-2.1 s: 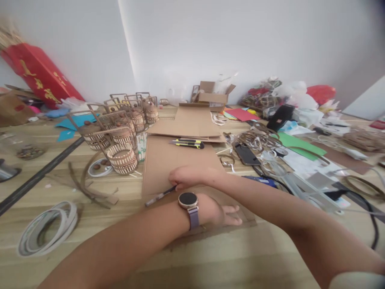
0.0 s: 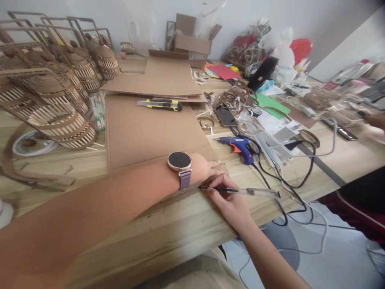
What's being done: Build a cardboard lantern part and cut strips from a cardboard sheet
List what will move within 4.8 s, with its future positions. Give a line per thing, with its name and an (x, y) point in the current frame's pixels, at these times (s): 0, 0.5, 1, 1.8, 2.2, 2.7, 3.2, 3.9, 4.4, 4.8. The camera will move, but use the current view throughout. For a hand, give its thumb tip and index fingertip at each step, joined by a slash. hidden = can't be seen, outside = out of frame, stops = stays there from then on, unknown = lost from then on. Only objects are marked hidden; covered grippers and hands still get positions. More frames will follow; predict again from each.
black and clear pen: (238, 191) (238, 191) (238, 191) (237, 190) (237, 190) (238, 190) (238, 190) (236, 191) (280, 171) (188, 142)
right hand: (208, 187)/(212, 192) (208, 187)/(212, 192) (207, 187)/(212, 193) (208, 187)/(211, 192) (208, 187)/(212, 191) (208, 187)/(212, 193) (207, 187)/(212, 193) (207, 187)/(211, 192) (244, 156)/(242, 160) (198, 136)/(204, 137)

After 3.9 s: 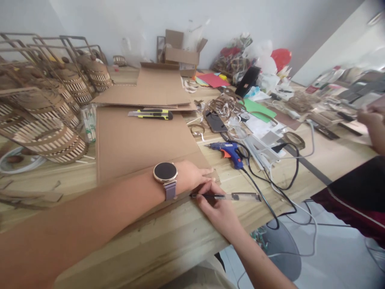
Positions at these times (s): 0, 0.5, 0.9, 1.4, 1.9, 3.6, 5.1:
black and clear pen: (225, 197) (262, 176) (180, 150) stops
smartphone: (215, 123) (215, 123) (215, 123) (213, 117) (235, 109) hidden (212, 118)
left hand: (175, 194)/(214, 184) (180, 194)/(214, 182) (194, 187)/(214, 182) (192, 191)/(215, 182) (195, 190)/(215, 183) (197, 193)/(214, 183) unknown
right hand: (198, 194)/(202, 199) (230, 162)/(229, 165) (189, 144)/(195, 144) (213, 118)/(216, 116) (239, 109)/(235, 108) unknown

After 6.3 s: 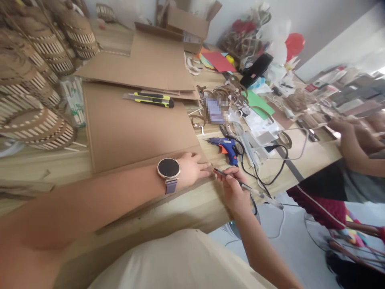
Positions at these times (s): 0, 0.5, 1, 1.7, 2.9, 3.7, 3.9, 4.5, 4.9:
black and clear pen: (245, 186) (236, 196) (225, 202) (230, 197) (249, 205) (213, 185) stops
left hand: (185, 182)/(209, 177) (191, 183)/(210, 178) (192, 184)/(211, 179) (191, 185)/(212, 179) (172, 183)/(212, 177) (164, 199)/(179, 192) (163, 199)/(179, 191) (162, 198)/(182, 193) (159, 191)/(181, 191)
right hand: (225, 174)/(225, 174) (209, 187)/(209, 189) (199, 192)/(200, 195) (203, 187)/(205, 190) (228, 178)/(223, 173) (205, 177)/(204, 175) stops

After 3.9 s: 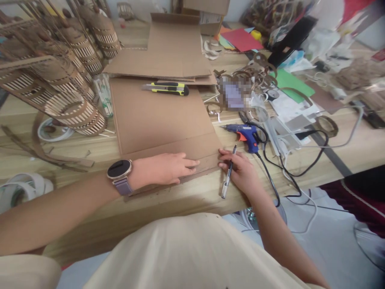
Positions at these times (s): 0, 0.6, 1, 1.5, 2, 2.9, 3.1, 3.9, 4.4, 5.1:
black and clear pen: (229, 172) (229, 173) (229, 173) (224, 192) (214, 192) (274, 170) (279, 175) (219, 188) (181, 197) (173, 199)
left hand: (179, 180)/(194, 175) (178, 179)/(196, 176) (175, 173)/(195, 175) (175, 176)/(192, 177) (175, 174)/(193, 177) (175, 176)/(192, 175) (175, 176)/(193, 176) (152, 180)/(180, 180) stops
right hand: (220, 164)/(219, 162) (221, 164)/(218, 163) (221, 164)/(218, 161) (199, 184)/(200, 187) (189, 183)/(191, 187) (246, 160)/(247, 165) (245, 159)/(247, 164) unknown

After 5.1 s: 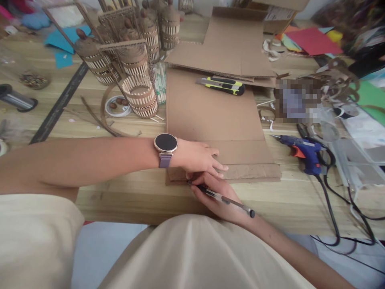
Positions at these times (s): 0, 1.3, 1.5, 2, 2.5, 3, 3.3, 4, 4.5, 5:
black and clear pen: (220, 197) (244, 184) (237, 184) (232, 185) (231, 184) (231, 184) (246, 188) (196, 196) (193, 196) (191, 198)
narrow cardboard strip: (224, 173) (222, 171) (216, 171) (212, 171) stops
left hand: (191, 173)/(218, 181) (180, 176)/(192, 174) (171, 180)/(182, 175) (165, 177)/(179, 175) (165, 178)/(177, 177) (166, 169)/(179, 177) (172, 172)/(186, 177) (172, 174)/(173, 181) stops
right hand: (196, 186)/(195, 189) (229, 178)/(226, 176) (223, 177)/(220, 176) (220, 176)/(218, 177) (218, 177)/(217, 177) (218, 177)/(217, 177) (225, 175)/(219, 167) (178, 190)/(175, 190) stops

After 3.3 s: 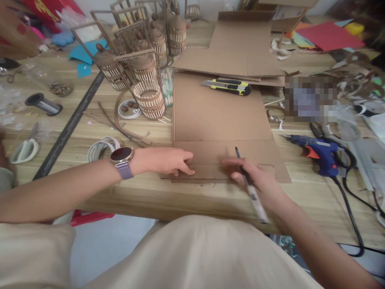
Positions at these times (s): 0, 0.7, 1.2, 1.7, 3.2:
black and clear pen: (250, 185) (203, 192) (201, 192) (198, 194) (272, 136)
left hand: (178, 171)/(192, 176) (178, 172)/(179, 179) (178, 172)/(177, 179) (178, 173)/(178, 179) (195, 177)/(192, 174)
right hand: (230, 173)/(224, 166) (183, 187)/(180, 187) (181, 185)/(178, 187) (181, 186)/(178, 186) (251, 149)/(268, 157)

